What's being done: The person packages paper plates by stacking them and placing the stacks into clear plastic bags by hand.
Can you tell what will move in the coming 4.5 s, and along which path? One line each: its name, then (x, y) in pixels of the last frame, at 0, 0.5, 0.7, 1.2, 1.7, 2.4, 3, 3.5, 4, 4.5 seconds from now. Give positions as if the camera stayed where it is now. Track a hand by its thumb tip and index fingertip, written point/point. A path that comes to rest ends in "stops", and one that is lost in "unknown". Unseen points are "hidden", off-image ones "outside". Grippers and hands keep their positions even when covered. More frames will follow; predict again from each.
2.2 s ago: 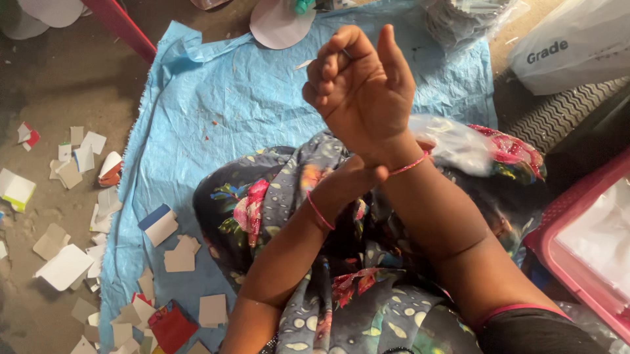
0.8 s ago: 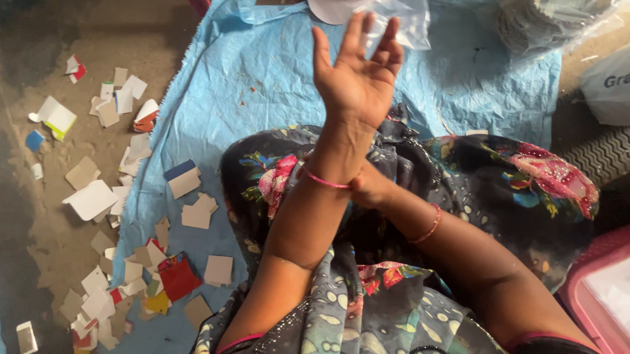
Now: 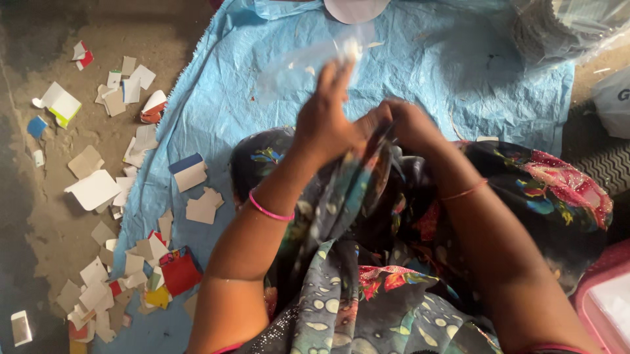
clear plastic bag: (310, 67) (425, 97) (394, 119) (357, 119) (354, 124) (353, 79) (382, 101) (377, 90) (387, 92) (387, 88)
left hand: (380, 118)/(347, 64) (353, 143)/(377, 92) (356, 123)/(356, 101) (337, 121)/(333, 105) (338, 119)/(333, 108) (336, 83)/(340, 75) (348, 131)/(360, 121) (349, 121)/(355, 97) (361, 124)/(364, 98) (364, 118)/(364, 91)
right hand: (383, 128)/(373, 118) (470, 197)/(466, 207) (479, 212)/(475, 217) (481, 234)/(481, 232) (444, 301)/(449, 281) (435, 238)/(443, 203) (381, 141)/(384, 88) (386, 122)/(383, 114) (384, 135)/(382, 106) (388, 129)/(379, 106)

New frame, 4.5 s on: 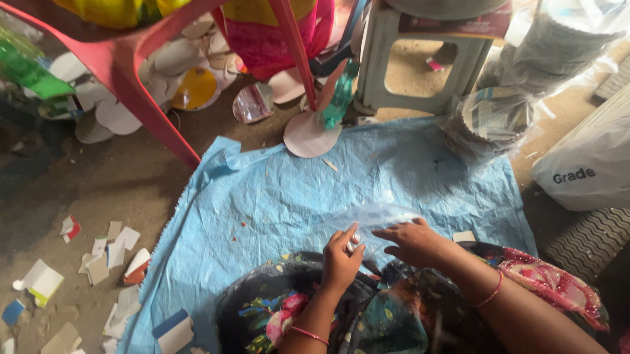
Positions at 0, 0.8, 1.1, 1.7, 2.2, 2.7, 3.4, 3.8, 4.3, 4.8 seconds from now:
clear plastic bag: (376, 217) (372, 208) (367, 217) (376, 221) (373, 225) (376, 218) (365, 219) (363, 218) (354, 217) (351, 222)
left hand: (362, 247)/(357, 223) (358, 244)/(351, 219) (349, 245)/(339, 216) (375, 253)/(379, 235) (366, 256)/(368, 237) (359, 249)/(360, 236) (344, 243)/(339, 223) (352, 244)/(344, 224) (353, 243)/(346, 222) (358, 247)/(350, 227)
right hand: (386, 252)/(373, 232) (380, 251)/(377, 204) (381, 257)/(375, 239) (368, 257)/(359, 201) (371, 261)/(369, 246) (369, 260)/(363, 238) (385, 261)/(392, 254) (396, 219)/(392, 212) (386, 232)/(379, 222) (386, 246)/(378, 223)

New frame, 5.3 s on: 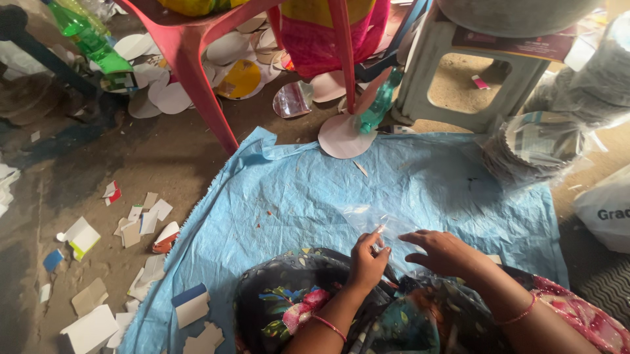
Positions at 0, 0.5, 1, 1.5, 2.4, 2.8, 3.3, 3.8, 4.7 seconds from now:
clear plastic bag: (380, 222) (372, 223) (368, 227) (370, 228) (380, 229) (365, 225) (353, 217) (344, 205) (389, 247)
stack of paper plates: hidden hidden hidden hidden (469, 152) (428, 236) (449, 227) (408, 235) (385, 252)
left hand: (389, 250)/(384, 226) (390, 251)/(386, 228) (388, 252)/(385, 233) (387, 253)/(384, 233) (379, 239)/(373, 223) (376, 248)/(379, 215) (359, 225)/(353, 204) (368, 235)/(379, 207) (367, 228)/(381, 220)
right hand: (406, 261)/(397, 236) (402, 263)/(393, 239) (400, 266)/(391, 243) (400, 262)/(395, 242) (469, 178)/(495, 164) (453, 259)/(450, 225) (475, 257)/(462, 217) (424, 257)/(431, 240) (420, 277)/(407, 233)

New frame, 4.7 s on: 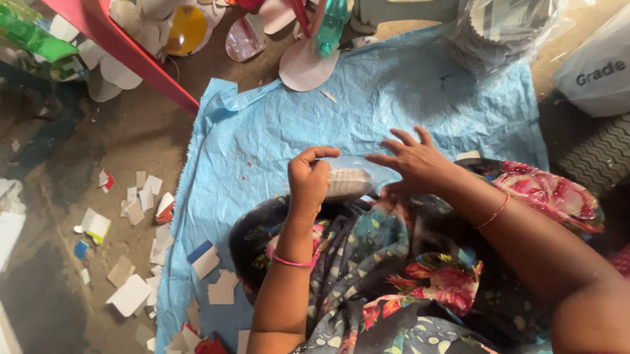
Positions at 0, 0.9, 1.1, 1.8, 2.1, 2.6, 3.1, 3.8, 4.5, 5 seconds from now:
clear plastic bag: (352, 177) (353, 175) (356, 179) (353, 177) (377, 191) (379, 188) (377, 192) (371, 185) (372, 179) (369, 173)
stack of paper plates: (348, 183) (356, 174) (358, 180) (357, 185) (379, 195) (380, 192) (379, 196) (371, 195) (375, 184) (376, 173)
left hand: (325, 164)/(337, 152) (308, 186)/(311, 190) (316, 191)/(308, 190) (336, 162)/(333, 160) (361, 177)/(366, 166) (371, 183)/(369, 186) (367, 188)/(363, 186) (364, 176)/(362, 179) (354, 185)/(353, 169) (332, 183)/(323, 181)
right hand: (388, 199)/(370, 158) (395, 170)/(395, 164) (397, 165)/(398, 160) (375, 197)/(370, 197) (368, 175)/(366, 172) (372, 169)/(372, 165) (378, 184)/(373, 178) (370, 175)/(370, 174) (374, 173)/(372, 166) (405, 161)/(406, 154)

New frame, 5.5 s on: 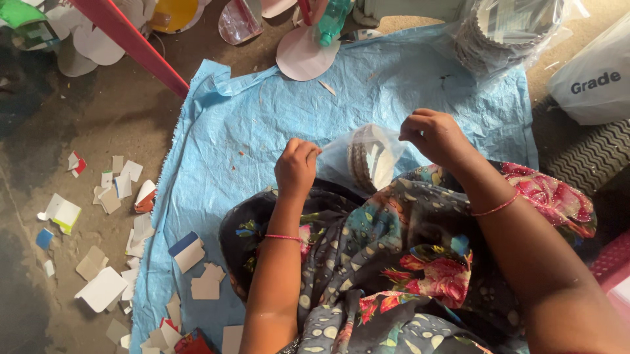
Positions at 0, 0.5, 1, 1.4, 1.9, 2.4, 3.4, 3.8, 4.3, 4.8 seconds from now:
clear plastic bag: (366, 157) (367, 178) (374, 174) (368, 172) (362, 169) (361, 171) (370, 182) (372, 175) (369, 172) (364, 176)
stack of paper plates: (371, 158) (369, 182) (375, 178) (368, 178) (363, 174) (363, 175) (371, 185) (373, 177) (371, 176) (363, 178)
left hand: (315, 150)/(314, 151) (362, 159)/(358, 159) (366, 163)/(360, 168) (360, 166)/(355, 165) (351, 161)/(346, 162) (352, 157)/(350, 159) (364, 165)/(366, 164) (365, 161)/(366, 160) (358, 166)/(362, 165) (362, 167)/(364, 164)
right hand: (403, 135)/(406, 134) (369, 160)/(368, 158) (369, 156)/(368, 153) (368, 167)/(372, 161) (374, 159)/(369, 149) (371, 157)/(370, 159) (372, 155)/(371, 152) (372, 166)/(367, 158) (371, 169)/(372, 163) (373, 163)/(370, 157)

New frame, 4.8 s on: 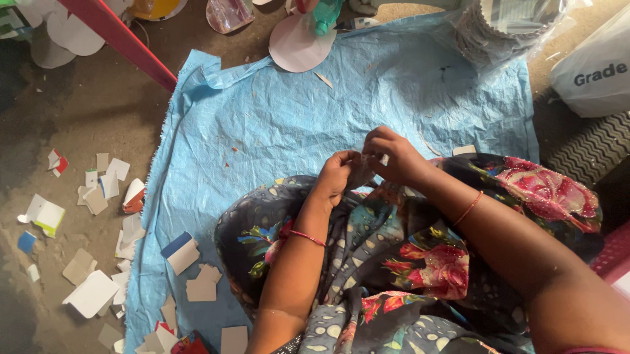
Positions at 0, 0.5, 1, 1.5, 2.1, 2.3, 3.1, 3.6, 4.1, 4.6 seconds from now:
clear plastic bag: (362, 172) (372, 160) (399, 97) outside outside outside outside outside outside outside
stack of paper plates: (361, 174) (372, 164) (394, 100) outside outside outside outside outside outside outside
clear plastic bag: hidden hidden hidden hidden outside outside (485, 159) (395, 114) (379, 136) (374, 138)
left hand: (358, 161)/(361, 159) (356, 159)/(354, 157) (347, 153)/(346, 148) (365, 170)/(364, 163) (367, 174)/(365, 168) (366, 174)/(364, 168) (382, 175)/(361, 135) (351, 147)/(353, 147) stops
right hand: (372, 159)/(369, 153) (386, 149)/(383, 148) (423, 98)/(439, 85) (531, 53)/(532, 41) outside outside (471, 158)/(456, 164) (467, 52)/(466, 33) (506, 19)/(507, 14) (499, 34)/(497, 30)

